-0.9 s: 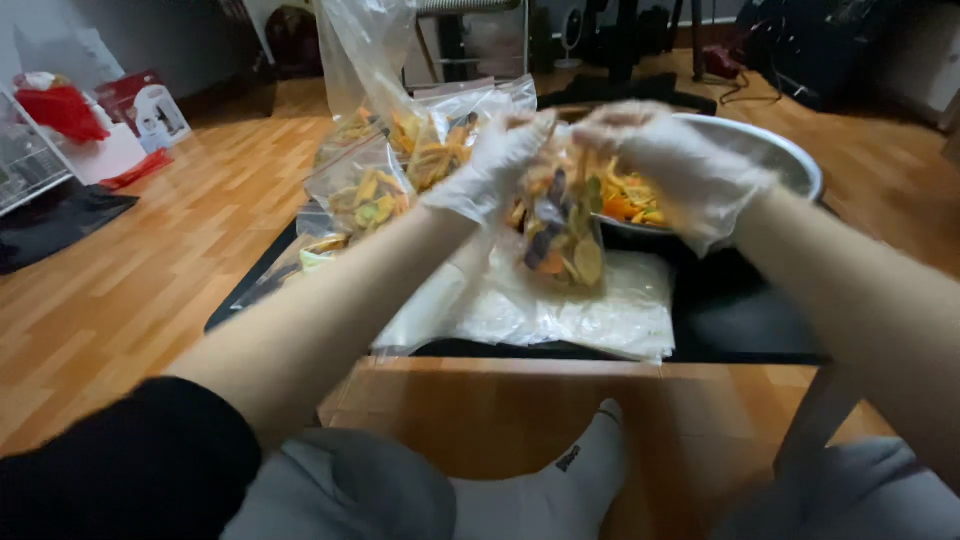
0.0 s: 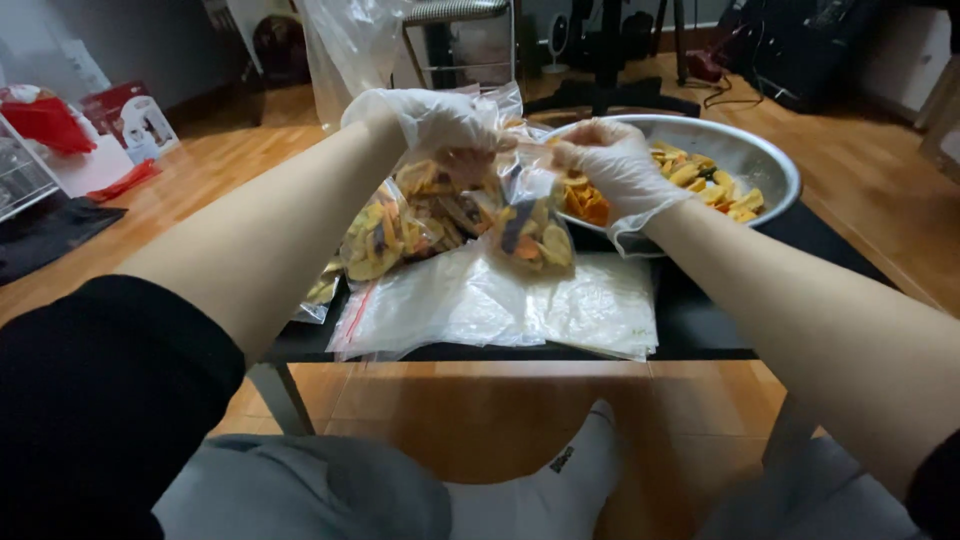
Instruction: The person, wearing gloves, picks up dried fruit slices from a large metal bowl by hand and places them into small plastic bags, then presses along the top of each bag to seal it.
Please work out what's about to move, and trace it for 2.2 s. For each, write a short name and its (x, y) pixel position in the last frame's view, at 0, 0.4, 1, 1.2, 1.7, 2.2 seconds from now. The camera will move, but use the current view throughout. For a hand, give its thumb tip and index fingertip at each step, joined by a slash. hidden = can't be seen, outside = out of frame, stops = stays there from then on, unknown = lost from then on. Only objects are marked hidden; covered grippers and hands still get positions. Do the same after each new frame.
small zip bag of dried fruit slices: (531, 214) (535, 221) (548, 223) (548, 221) (550, 223) (548, 210)
left hand: (518, 141)/(485, 148) (532, 152)/(531, 144) (523, 159)/(510, 178) (528, 157)/(513, 176) (530, 158)/(529, 175) (534, 160)/(518, 155)

